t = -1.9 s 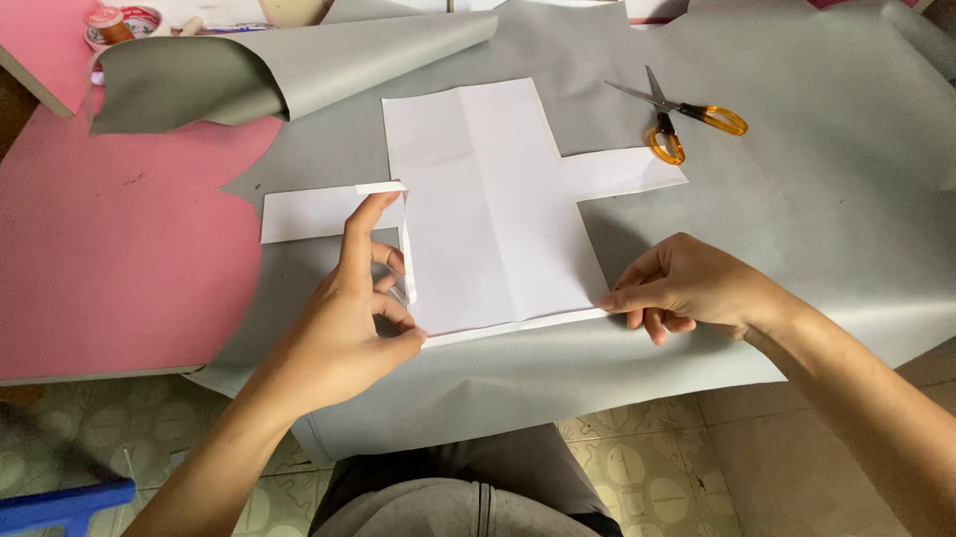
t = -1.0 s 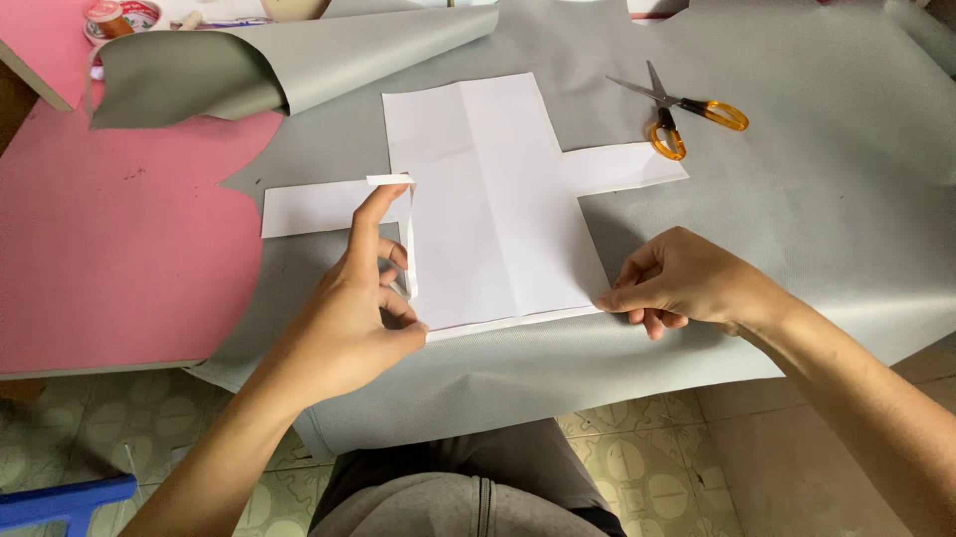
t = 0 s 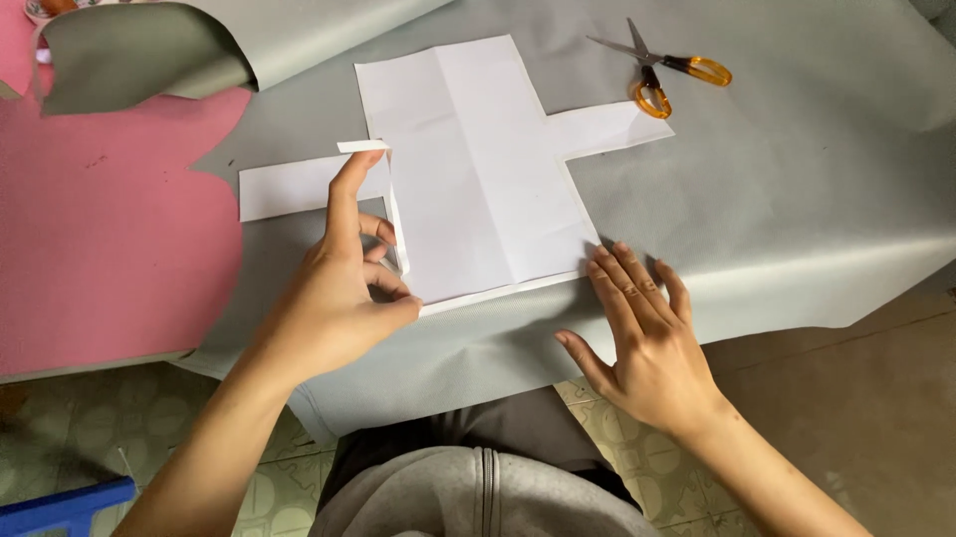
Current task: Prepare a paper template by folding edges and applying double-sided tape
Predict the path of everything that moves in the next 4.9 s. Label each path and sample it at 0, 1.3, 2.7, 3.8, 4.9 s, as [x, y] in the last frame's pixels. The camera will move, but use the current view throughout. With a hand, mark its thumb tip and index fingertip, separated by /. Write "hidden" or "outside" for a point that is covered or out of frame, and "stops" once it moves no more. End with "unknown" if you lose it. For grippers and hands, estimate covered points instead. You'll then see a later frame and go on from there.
white cross-shaped paper template: [469, 161] [469, 161] [458, 205] [428, 237] [428, 237]
white double-sided tape strip: [509, 289] [509, 298] [531, 343] hidden hidden
white double-sided tape strip: [391, 207] [349, 193] [315, 138] [405, 217] [389, 54]
left hand: [404, 311]/[383, 158] [402, 280]/[328, 150] [327, 247]/[276, 50] [366, 269]/[457, 174] [365, 85]/[374, 18]
right hand: [554, 334]/[590, 265] [452, 421]/[442, 297] [495, 365]/[462, 341] [462, 108]/[431, 127] [470, 25]/[465, 22]

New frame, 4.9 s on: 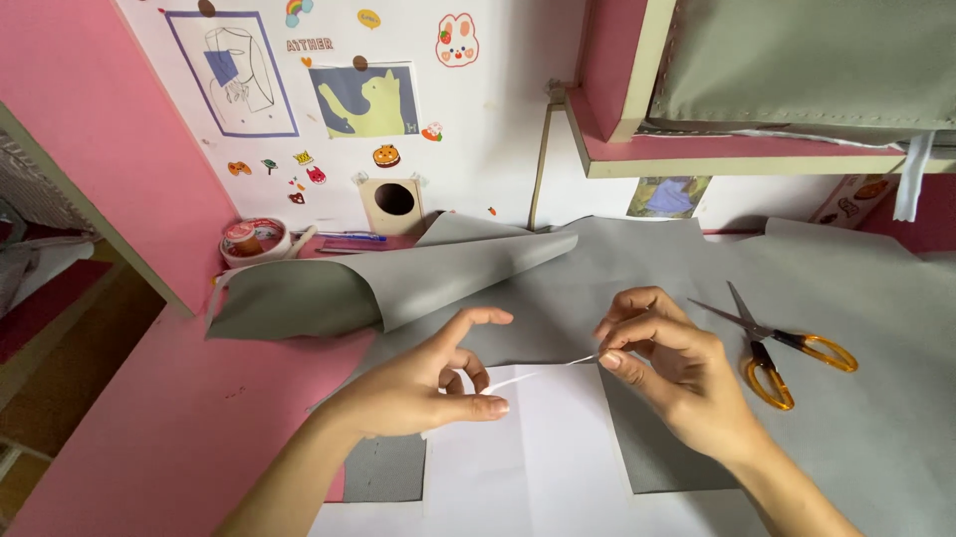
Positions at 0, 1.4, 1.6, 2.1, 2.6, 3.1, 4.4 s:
white double-sided tape strip: [526, 376] [540, 335] [533, 342] [532, 363] [524, 366] stops
left hand: [503, 414]/[512, 330] [481, 362]/[479, 346] [462, 357]/[462, 345] [479, 373]/[466, 370] [479, 367]/[466, 362] stops
right hand: [606, 361]/[602, 358] [641, 314]/[643, 321] [611, 319]/[614, 334] [585, 356]/[599, 367] [586, 364]/[593, 374] stops

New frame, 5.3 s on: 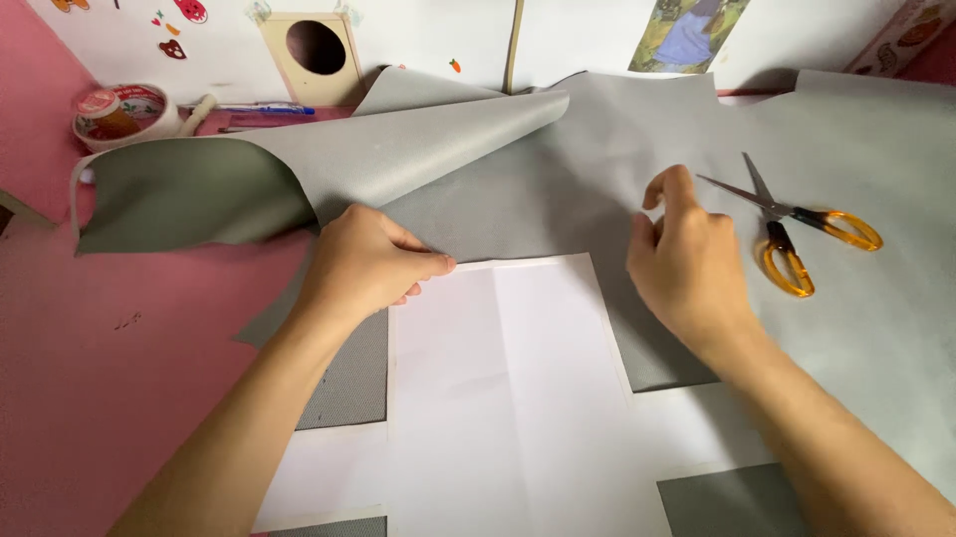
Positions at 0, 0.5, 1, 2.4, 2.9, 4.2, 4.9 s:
white cross-shaped paper template: [517, 450] [517, 450] [517, 450] [517, 450] [517, 450] [555, 429] [484, 346]
white double-sided tape strip: [508, 263] [504, 266] [498, 265] [483, 268] [483, 268] hidden hidden
left hand: [445, 270]/[432, 262] [445, 269]/[432, 262] [427, 259]/[421, 248] [376, 227]/[364, 239] [373, 242]/[368, 241] [456, 254]/[465, 236] [340, 175]/[351, 178]
right hand: [647, 228]/[651, 215] [473, 324]/[533, 262] [443, 339]/[479, 260] [437, 346]/[421, 266] [424, 345]/[386, 281] [586, 279]/[599, 255] [657, 218]/[628, 226]

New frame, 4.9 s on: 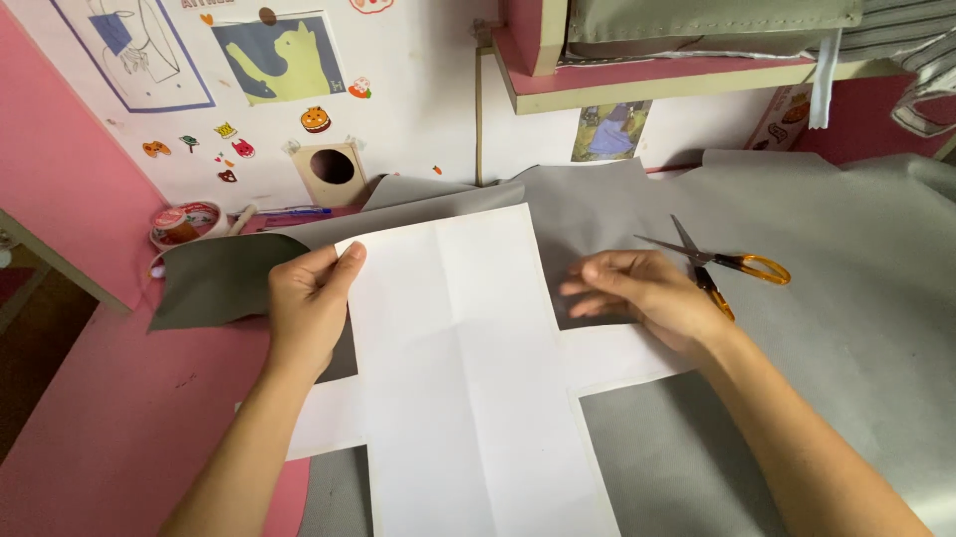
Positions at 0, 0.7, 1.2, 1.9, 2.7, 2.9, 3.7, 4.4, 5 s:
white cross-shaped paper template: [465, 382] [448, 326] [448, 325] [452, 309] [445, 315] [445, 316] [438, 321] [485, 287] [494, 281]
white tape backing strip: hidden hidden hidden hidden hidden hidden [523, 319] [595, 381] [573, 394]
left hand: [348, 256]/[357, 258] [284, 241]/[304, 245] [345, 243]/[270, 199] [531, 323]/[531, 298] [521, 318]/[513, 307] [522, 318]/[521, 307] [514, 318]/[514, 313] [569, 381]/[580, 397] [598, 414]/[592, 409]
right hand: [581, 269]/[568, 277] [607, 254]/[607, 263] [553, 302]/[549, 296] [546, 297]/[533, 298] [543, 297]/[527, 297] [541, 297]/[529, 299] [544, 308]/[532, 308] [587, 274]/[584, 281] [590, 267]/[581, 273]

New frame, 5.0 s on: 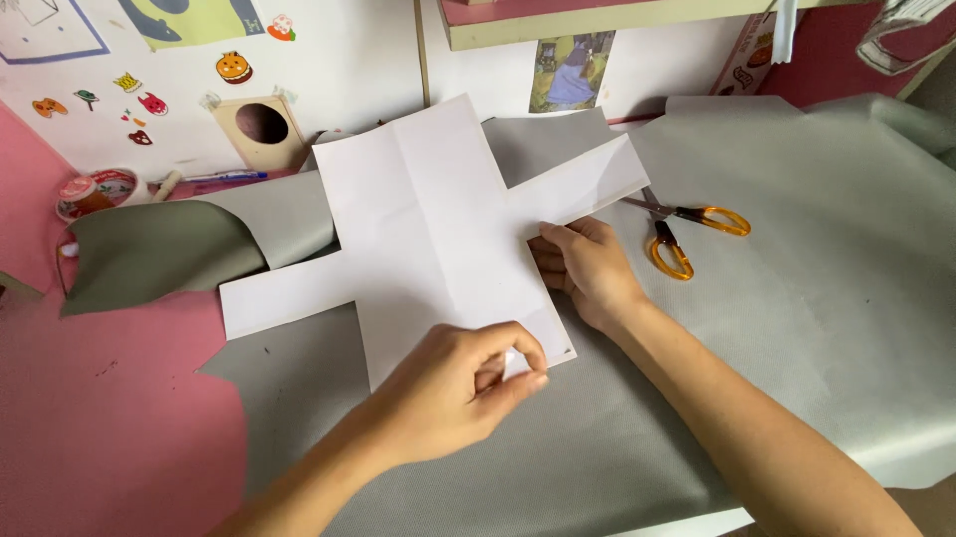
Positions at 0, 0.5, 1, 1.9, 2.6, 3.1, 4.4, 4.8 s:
white cross-shaped paper template: [439, 246] [409, 267] [411, 272] stops
white tape backing strip: [514, 364] [495, 397] [506, 387] [514, 379] [518, 374] [520, 374] [529, 388] [529, 388]
left hand: [539, 384]/[534, 379] [525, 383]/[535, 384] [538, 376]/[553, 368] [539, 379]/[541, 373] [537, 382]/[540, 374] [536, 382]/[537, 376] stops
right hand: [540, 227]/[532, 233] [515, 247]/[509, 252] [512, 250]/[508, 250] [510, 252]/[506, 255] stops

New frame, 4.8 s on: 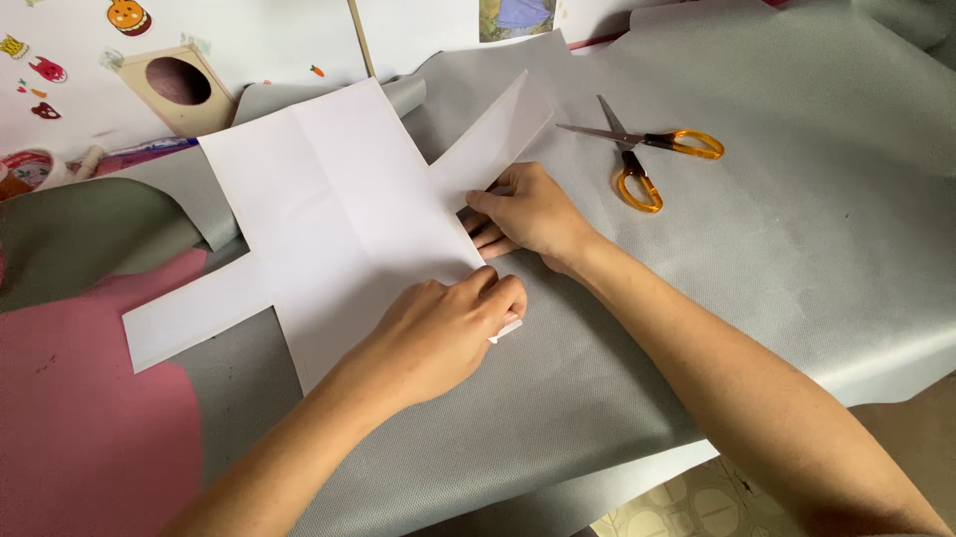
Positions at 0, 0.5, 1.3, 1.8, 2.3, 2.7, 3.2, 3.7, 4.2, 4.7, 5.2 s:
white cross-shaped paper template: [354, 236] [353, 236] [355, 234] [357, 238] [358, 234] [355, 236] [358, 239] [355, 238] [359, 235] [403, 215] [402, 217]
white tape backing strip: [494, 339] [493, 340] [479, 344] [470, 347] [493, 337] [494, 335] [499, 355] [458, 370] [429, 355] outside hidden
thin white tape backing strip: hidden hidden hidden hidden hidden hidden hidden hidden [491, 323] [75, 473] hidden
left hand: [495, 322]/[496, 321] [495, 323]/[497, 320] [485, 317]/[497, 318] [492, 322]/[474, 331] [501, 326]/[495, 322] [502, 325]/[492, 324] [491, 324]/[499, 324] [478, 340]/[461, 346] [473, 329]/[473, 334] outside [280, 311]/[282, 308]
right hand: [466, 202]/[459, 206] [468, 200]/[460, 205] [468, 204]/[461, 205] [463, 203]/[460, 205] [469, 202]/[463, 204] [470, 202]/[466, 203] [466, 202]/[467, 203] [467, 201]/[466, 201] [470, 197]/[473, 195] [514, 179]/[506, 182] [523, 161]/[545, 192]

